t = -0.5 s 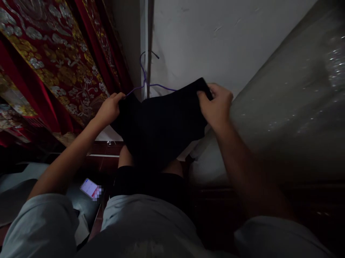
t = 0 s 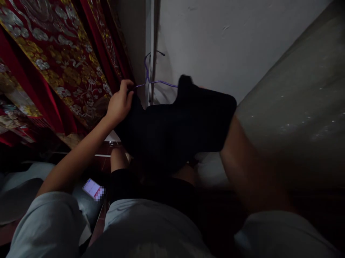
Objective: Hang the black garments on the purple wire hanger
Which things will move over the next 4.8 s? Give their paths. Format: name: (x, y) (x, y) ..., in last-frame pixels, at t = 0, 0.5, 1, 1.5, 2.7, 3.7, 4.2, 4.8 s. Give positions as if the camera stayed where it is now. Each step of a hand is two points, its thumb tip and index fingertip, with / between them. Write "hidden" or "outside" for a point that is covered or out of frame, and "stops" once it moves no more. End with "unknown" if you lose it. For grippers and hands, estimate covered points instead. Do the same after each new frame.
black garment: (171, 128) (161, 125) (154, 149) (136, 174) (156, 123) (149, 116) (157, 117) (155, 118)
purple wire hanger: (149, 82) (149, 84) (126, 107) (149, 126) (157, 82) (158, 87) stops
left hand: (133, 94)/(134, 86) (132, 97)/(131, 93) (133, 99)/(138, 104) (166, 125)/(173, 110) (150, 127)/(155, 117) (156, 132)/(159, 133) (148, 152)/(144, 147) (152, 153)/(153, 154)

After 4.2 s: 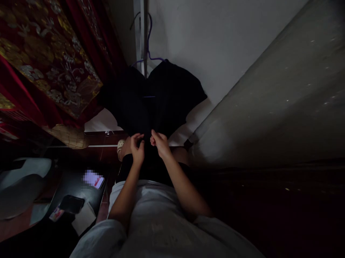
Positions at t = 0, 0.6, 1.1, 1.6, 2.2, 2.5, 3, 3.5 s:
black garment: (151, 100) (149, 102) (148, 106) (155, 101) (147, 95) (152, 104) (140, 139) (160, 139)
left hand: (143, 139)/(140, 134) (148, 140)/(149, 141) (152, 135)/(153, 136) (153, 105)/(151, 95) (84, 84)/(93, 83) unknown
right hand: (151, 130)/(153, 140) (149, 128)/(150, 132) (157, 74)/(161, 88) (159, 75)/(161, 87) (150, 113)/(153, 117) (155, 128)/(156, 133) (146, 137)/(147, 135) (156, 121)/(165, 125)

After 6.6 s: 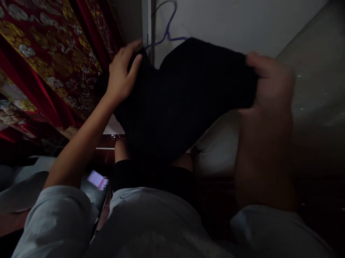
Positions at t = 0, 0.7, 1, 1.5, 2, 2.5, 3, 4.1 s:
black garment: (170, 97) (125, 137) (144, 119) (162, 113) (156, 109) stops
purple wire hanger: (167, 36) (112, 104) (115, 74) (149, 71) stops
left hand: (141, 56)/(144, 53) (120, 113)/(112, 122) (119, 72)/(110, 77) (149, 129)/(153, 117) (157, 144)/(153, 148) (160, 148)/(159, 143) (154, 147)/(155, 146) (160, 144)/(156, 149)

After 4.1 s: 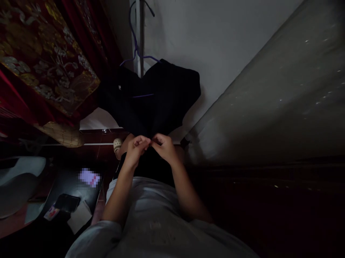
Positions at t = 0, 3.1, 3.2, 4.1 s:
black garment: (147, 100) (147, 158) (148, 163) (137, 124)
left hand: (151, 138)/(147, 144) (135, 134)/(147, 131) (143, 143)/(150, 149) (98, 126)/(99, 127)
right hand: (149, 141)/(152, 144) (134, 161)/(141, 159) (141, 163)/(148, 158) (152, 96)/(148, 89)

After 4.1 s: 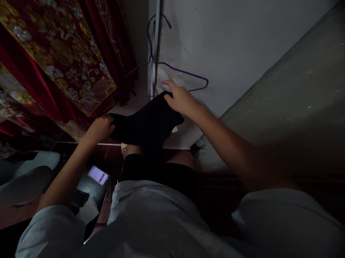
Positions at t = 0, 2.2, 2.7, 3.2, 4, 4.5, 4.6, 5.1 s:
black garment: (148, 125) (180, 94) (168, 111) (143, 155) (165, 111) (151, 109) (152, 107) (155, 104)
purple wire hanger: (153, 64) (150, 50) (125, 70) (135, 107) (188, 48) (166, 56) stops
left hand: (112, 125)/(112, 127) (127, 66)/(123, 65) (125, 78)/(125, 82) (145, 105)/(131, 114) (91, 87)/(107, 92) unknown
right hand: (165, 98)/(161, 92) (271, 31)/(243, 53) (233, 43)/(203, 78) unknown

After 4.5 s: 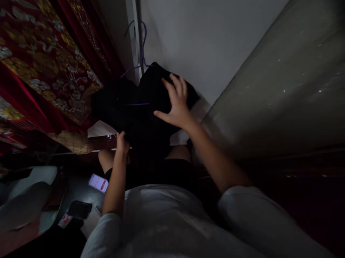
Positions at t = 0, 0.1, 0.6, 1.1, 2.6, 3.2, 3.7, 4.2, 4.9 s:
black garment: (143, 111) (144, 109) (147, 106) (152, 103) (148, 102) (153, 108) (153, 110) (141, 109) (146, 135)
right hand: (153, 111)/(161, 83) (149, 115)/(158, 100) (153, 136)/(155, 145) (156, 136)/(158, 144) (155, 125)/(153, 130) (157, 80)/(156, 93) (147, 97)/(148, 106) (149, 131)/(149, 139) (144, 143)/(140, 130)

